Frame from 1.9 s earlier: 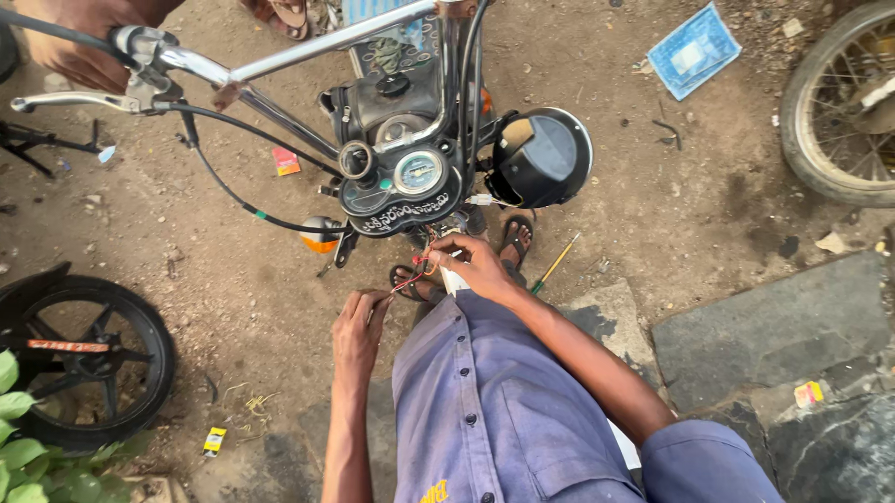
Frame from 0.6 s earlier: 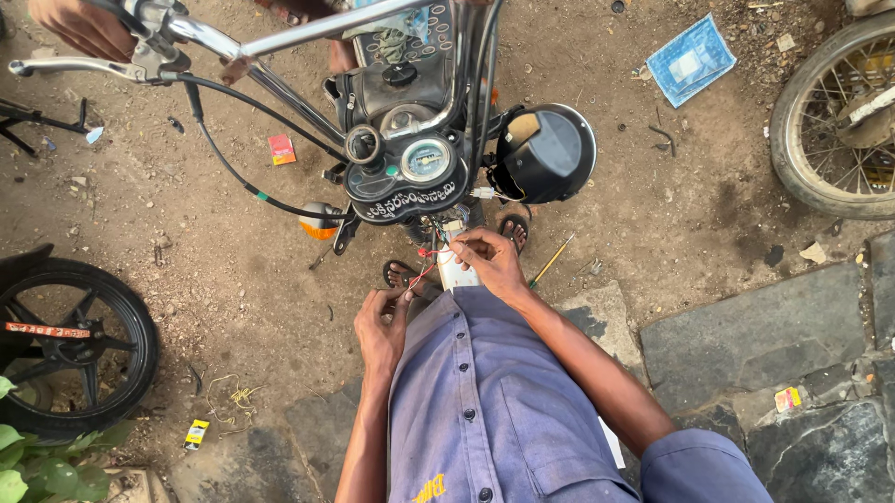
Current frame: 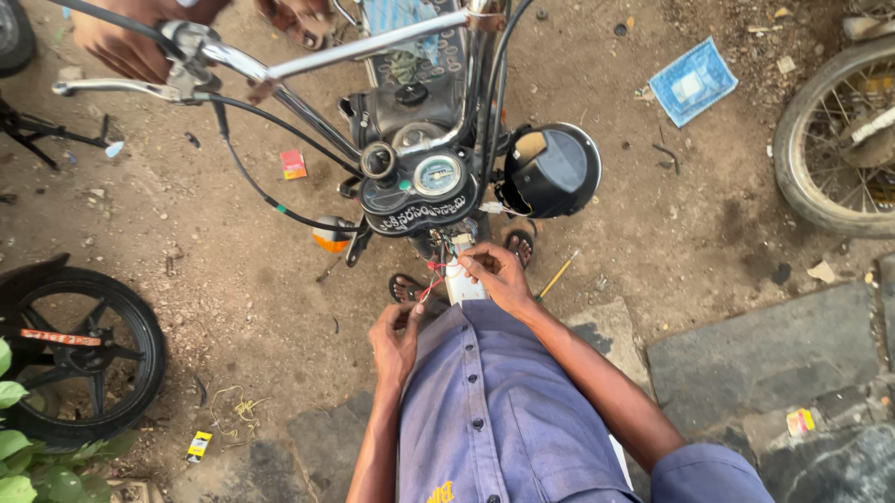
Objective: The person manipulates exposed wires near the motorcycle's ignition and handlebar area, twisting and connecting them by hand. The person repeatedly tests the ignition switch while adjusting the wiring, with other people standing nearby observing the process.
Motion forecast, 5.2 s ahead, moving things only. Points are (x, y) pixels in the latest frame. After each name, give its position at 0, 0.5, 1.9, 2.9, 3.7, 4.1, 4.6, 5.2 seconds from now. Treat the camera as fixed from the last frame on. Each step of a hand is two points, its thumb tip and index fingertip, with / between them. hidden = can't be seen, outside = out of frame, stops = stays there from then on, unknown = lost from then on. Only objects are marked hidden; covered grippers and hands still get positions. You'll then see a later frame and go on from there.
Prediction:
left hand: (420, 308)/(416, 305) (414, 307)/(416, 305) (420, 305)/(425, 303) (448, 301)/(443, 295) (459, 302)/(450, 288) (454, 295)/(450, 290) (452, 290)/(452, 288) (449, 287)/(450, 285)
right hand: (467, 265)/(463, 259) (463, 259)/(463, 256) (462, 260)/(461, 259) (440, 273)/(440, 263) (448, 264)/(448, 254) stops

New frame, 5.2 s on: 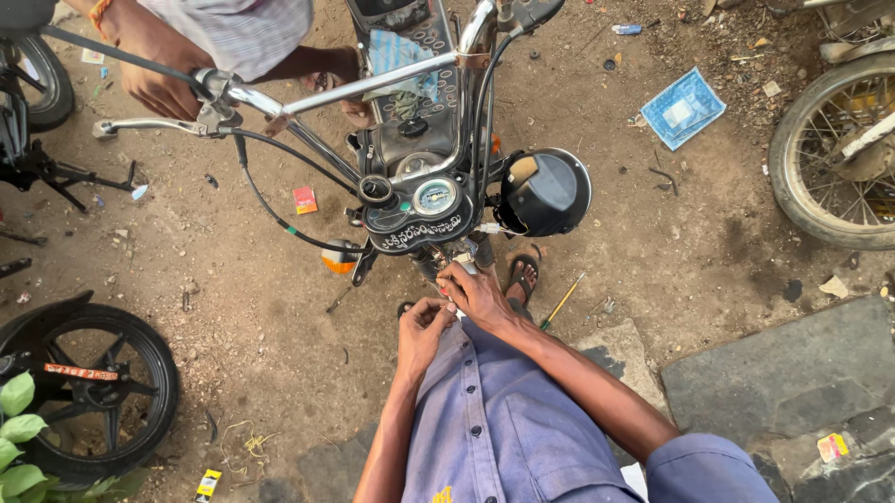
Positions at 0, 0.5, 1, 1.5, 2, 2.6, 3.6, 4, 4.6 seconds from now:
red and white wire bundle: (446, 295) (449, 296) (447, 298) (444, 297) (432, 296) (409, 291) (409, 291) (406, 289) (401, 293)
left hand: (451, 307)/(453, 305) (452, 305)/(454, 304) (452, 311)/(452, 307) (454, 319)/(449, 312) (431, 312)/(431, 305) (410, 320)/(384, 299) (383, 282)/(377, 271) (390, 269)/(391, 259) (401, 293)/(397, 271)
right hand: (445, 282)/(445, 276) (446, 281)/(446, 276) (442, 286)/(445, 281) (458, 282)/(460, 276) (464, 298)/(461, 280) (501, 358)/(518, 321) (564, 403)/(559, 395) (422, 304)/(426, 273) (418, 292)/(422, 281)

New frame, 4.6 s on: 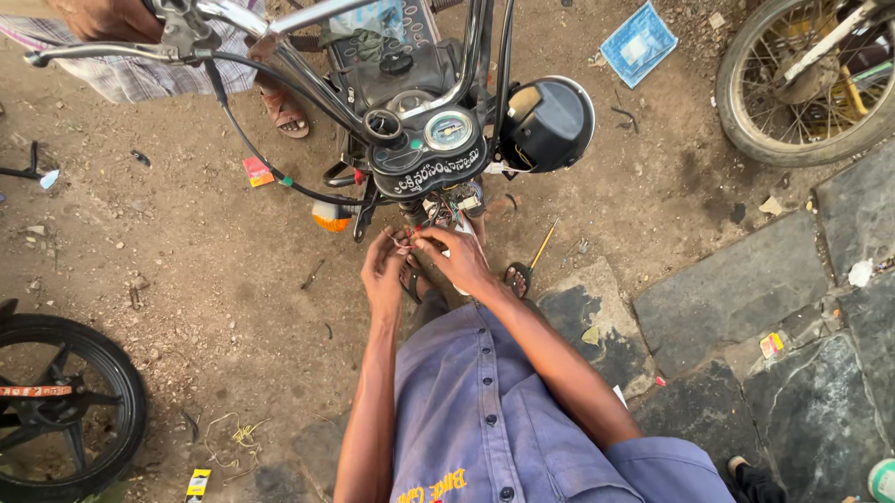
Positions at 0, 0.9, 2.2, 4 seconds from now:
left hand: (399, 246)/(390, 224) (395, 253)/(384, 230) (417, 266)/(415, 262) unknown
right hand: (419, 242)/(419, 231) (415, 252)/(413, 243) (414, 236)/(414, 227) (474, 233)/(468, 237)

